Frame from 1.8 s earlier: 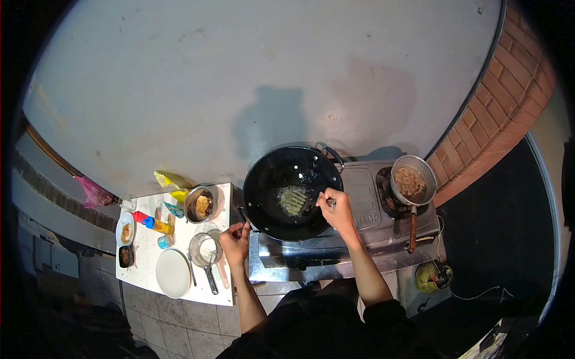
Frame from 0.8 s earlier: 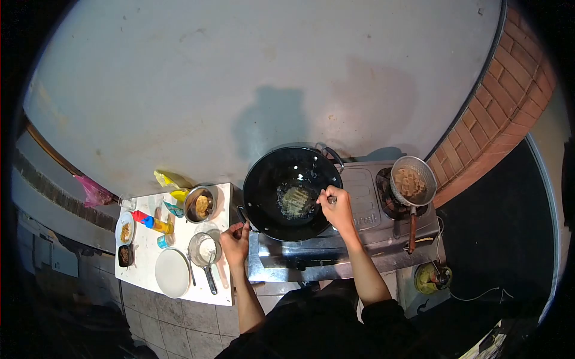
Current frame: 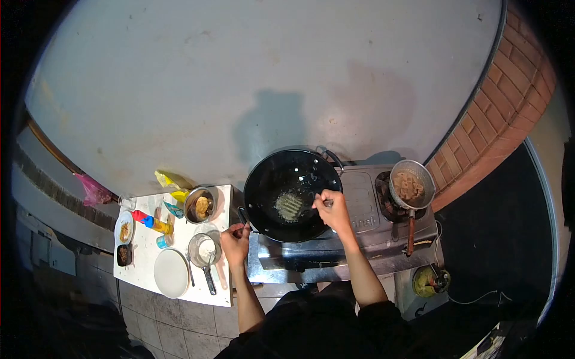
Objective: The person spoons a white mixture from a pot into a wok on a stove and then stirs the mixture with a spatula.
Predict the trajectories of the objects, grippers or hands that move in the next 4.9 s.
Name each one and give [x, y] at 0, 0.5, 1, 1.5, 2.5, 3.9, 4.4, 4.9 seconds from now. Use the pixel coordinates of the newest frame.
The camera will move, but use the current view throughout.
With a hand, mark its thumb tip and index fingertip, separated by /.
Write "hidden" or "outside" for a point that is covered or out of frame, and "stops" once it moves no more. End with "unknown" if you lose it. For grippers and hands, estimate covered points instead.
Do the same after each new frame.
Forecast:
black slotted spatula: [304, 206] [305, 206] [304, 201] [309, 189] [315, 197] stops
right hand: [315, 196]/[322, 205] [316, 194]/[322, 202] [313, 191]/[319, 199] [316, 179]/[325, 185] [315, 178]/[323, 186] [316, 169]/[324, 178] [319, 172]/[327, 180] [321, 175]/[327, 184]

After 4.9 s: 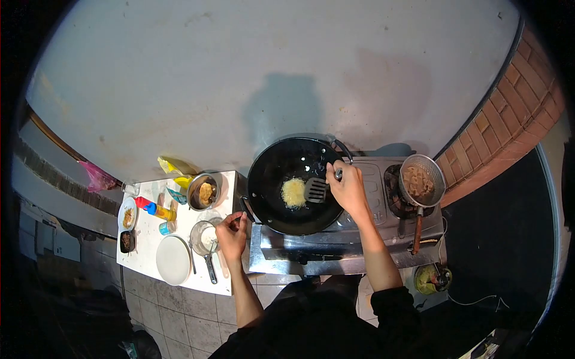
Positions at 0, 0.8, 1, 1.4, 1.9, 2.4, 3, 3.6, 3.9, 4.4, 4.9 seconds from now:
black slotted spatula: [322, 187] [310, 194] [311, 196] [307, 191] [307, 192] [314, 189] [320, 192] [314, 193] stops
right hand: [328, 167]/[335, 177] [324, 186]/[326, 197] [325, 191]/[329, 200] [320, 186]/[324, 191] [319, 182]/[322, 187] [327, 172]/[328, 185] [334, 173]/[335, 185] [325, 176]/[326, 187] [332, 174]/[330, 186] [327, 176]/[326, 186] [319, 183]/[324, 198]

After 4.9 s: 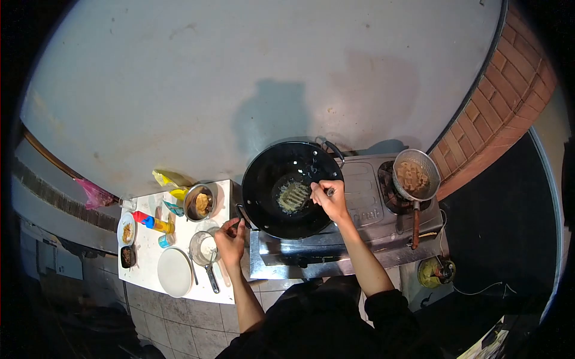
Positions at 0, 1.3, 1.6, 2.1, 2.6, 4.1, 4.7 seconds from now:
right hand: [312, 185]/[318, 199] [323, 184]/[323, 198] stops

